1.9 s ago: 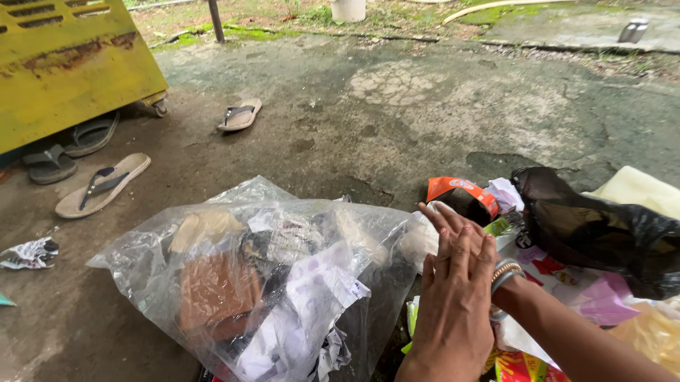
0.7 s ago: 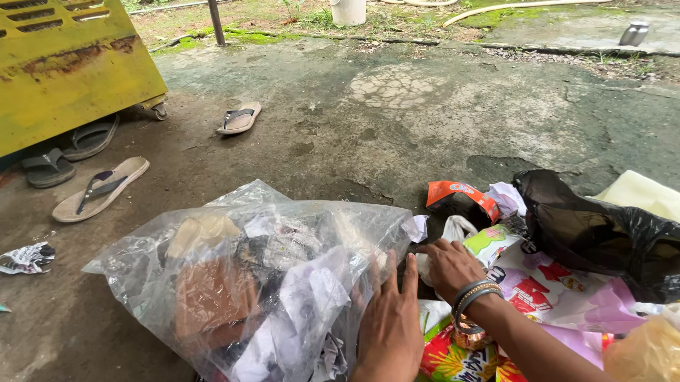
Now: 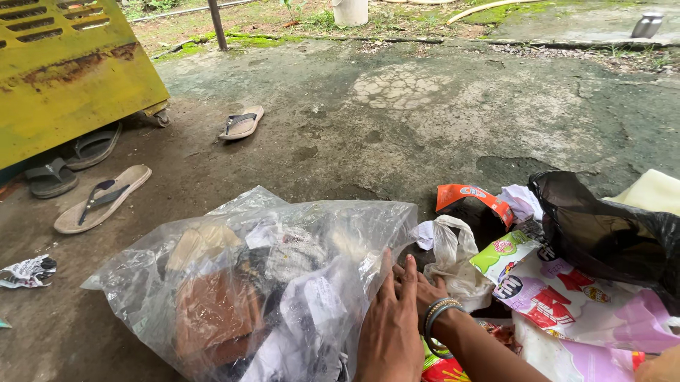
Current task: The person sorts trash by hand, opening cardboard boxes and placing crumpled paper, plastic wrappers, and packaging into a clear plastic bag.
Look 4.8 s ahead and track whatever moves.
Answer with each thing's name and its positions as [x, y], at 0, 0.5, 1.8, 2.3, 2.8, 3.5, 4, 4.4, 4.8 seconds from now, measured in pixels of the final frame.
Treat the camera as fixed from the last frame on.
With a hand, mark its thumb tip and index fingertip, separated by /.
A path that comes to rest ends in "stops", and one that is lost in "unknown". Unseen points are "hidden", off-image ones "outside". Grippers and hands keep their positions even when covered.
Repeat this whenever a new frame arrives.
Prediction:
small crumpled white paper: [423, 235] [423, 235] [423, 235] [423, 235] [423, 235] [423, 235] [423, 235] [423, 229] [440, 228]
left hand: [397, 317]/[401, 254] [452, 338]/[441, 262] [440, 340]/[434, 250] [471, 339]/[460, 256] [499, 340]/[491, 266] [482, 308]/[472, 250] [489, 278]/[513, 223] [473, 297]/[472, 248] [500, 314]/[492, 255]
right hand: [389, 314]/[386, 276] [461, 287]/[462, 271] [441, 310]/[432, 295] [467, 317]/[458, 286] [527, 308]/[518, 262] [476, 275]/[471, 237] [437, 231]/[437, 192] [428, 262]/[416, 235] [432, 244]/[433, 233]

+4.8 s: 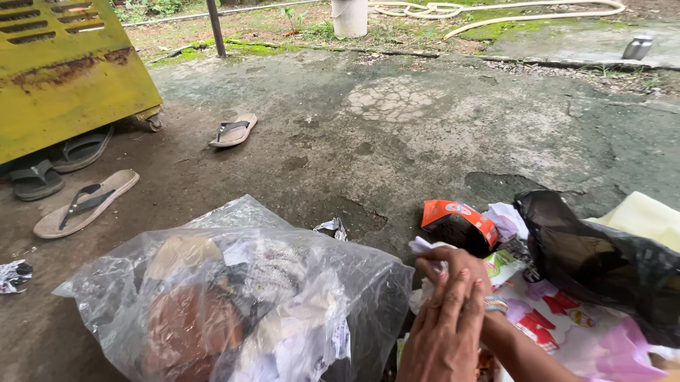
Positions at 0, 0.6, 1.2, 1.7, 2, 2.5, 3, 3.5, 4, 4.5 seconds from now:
left hand: [482, 342]/[475, 280] [456, 381]/[475, 290] outside/[497, 307] outside/[483, 294] outside/[477, 293] outside/[479, 297] outside/[481, 296] outside/[493, 289] outside/[498, 283] outside/[516, 297]
right hand: [418, 264]/[420, 252] [465, 367]/[468, 356] [503, 351]/[505, 302] [490, 355]/[484, 304] [486, 359]/[476, 305] [487, 360]/[481, 309] [494, 359]/[488, 305] [497, 361]/[498, 308] [518, 352]/[515, 290] [547, 355]/[544, 294]

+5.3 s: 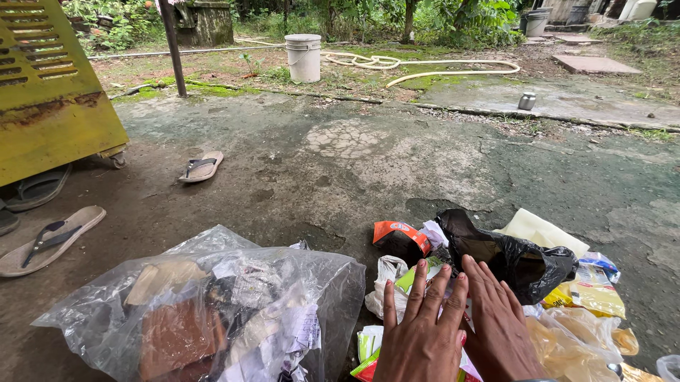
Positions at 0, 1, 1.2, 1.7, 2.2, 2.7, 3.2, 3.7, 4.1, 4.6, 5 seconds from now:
black plastic bag: [504, 257] [504, 257] [504, 257] [504, 257] [504, 257] [503, 276] [495, 265] stops
crumpled aluminium foil: hidden hidden hidden hidden hidden [436, 274] [429, 259] [440, 287] [347, 286] [259, 285] [280, 287]
left hand: [464, 335]/[459, 277] [443, 326]/[432, 271] [440, 317]/[431, 263] [432, 306]/[429, 260] [421, 319]/[417, 276] [432, 337]/[425, 292] [429, 338]/[426, 284] [421, 365]/[418, 297] [386, 351]/[384, 283] [362, 346]/[361, 274] [384, 342]/[380, 277]
right hand: [461, 308]/[469, 256] [433, 308]/[430, 268] [418, 300]/[420, 259] [413, 296]/[415, 260] [417, 269]/[421, 239] [428, 318]/[427, 293] [432, 303]/[430, 287] [449, 311]/[460, 298] [376, 342]/[377, 317] [364, 316]/[362, 295] [419, 291]/[405, 276]

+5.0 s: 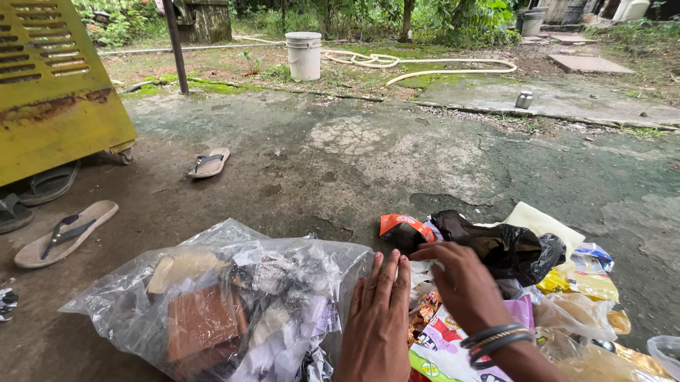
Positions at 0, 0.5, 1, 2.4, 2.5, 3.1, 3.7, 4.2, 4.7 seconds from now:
orange and blue cardboard box: [407, 225] [407, 225] [407, 225] [407, 225] [407, 225] [396, 231] [398, 267] [467, 218] [527, 246]
black plastic bag: [501, 246] [501, 246] [501, 246] [501, 246] [501, 246] [501, 246] [507, 263] [503, 270] [549, 301]
left hand: [404, 315]/[399, 257] [461, 319]/[443, 258] [462, 289]/[454, 240] [431, 290]/[425, 253] [433, 288]/[427, 252] [429, 285]/[423, 251] [431, 293]/[427, 254] [439, 279]/[439, 228] [452, 286]/[453, 230]
right hand: [433, 270]/[420, 257] [462, 289]/[452, 254] [458, 281]/[455, 243] [426, 256]/[420, 231] [423, 248]/[425, 222] [423, 245]/[418, 236] [431, 284]/[435, 286] [496, 224]/[494, 200] [544, 247]/[535, 233]

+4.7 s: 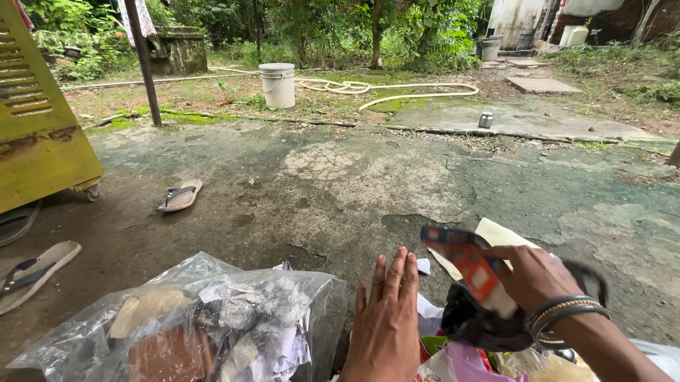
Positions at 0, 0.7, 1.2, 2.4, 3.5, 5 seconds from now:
orange and blue cardboard box: [470, 265] [425, 275] [415, 296] [390, 381] [265, 353] [265, 353]
black plastic bag: [499, 316] [561, 341] [537, 331] stops
left hand: [406, 309]/[405, 253] [402, 329]/[398, 273] [393, 351]/[397, 284] [368, 371]/[366, 304] [379, 364]/[379, 301] [428, 375]/[421, 320]
right hand: [493, 263]/[485, 249] [454, 299]/[448, 267] [443, 316]/[437, 283] [397, 349]/[395, 342] [425, 296]/[414, 282] [427, 332]/[428, 299]

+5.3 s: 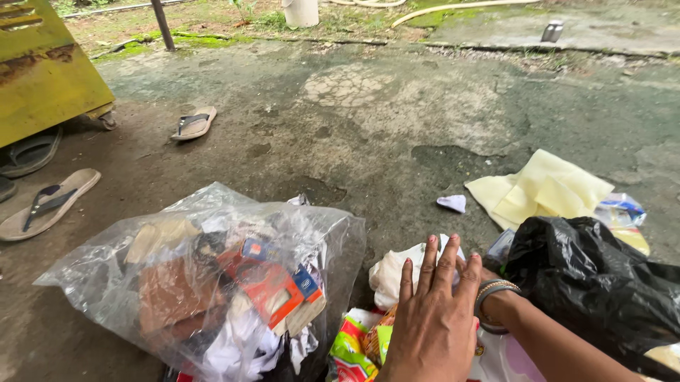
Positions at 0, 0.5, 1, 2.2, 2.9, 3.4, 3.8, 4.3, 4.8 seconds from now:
white paper sheet: [452, 249] [471, 235] [486, 282] outside [411, 299] [268, 283] [240, 283] stops
clear plastic bag: [212, 281] [212, 281] [212, 281] [212, 281] [212, 281] [209, 281] [203, 282] [206, 268] [206, 268]
left hand: [475, 318]/[471, 254] [463, 314]/[462, 249] [482, 326]/[472, 237] [431, 286]/[438, 253] [381, 305]/[378, 247] [348, 298]/[344, 235] [354, 287]/[345, 224] [434, 272]/[422, 208] [444, 247]/[441, 194]
right hand: [446, 301]/[437, 256] [475, 222]/[474, 207] [491, 248]/[482, 238] [468, 284]/[446, 266] [402, 293]/[394, 281] [349, 300]/[348, 289] [341, 300]/[341, 294] [452, 169]/[441, 161] [453, 206]/[457, 182]

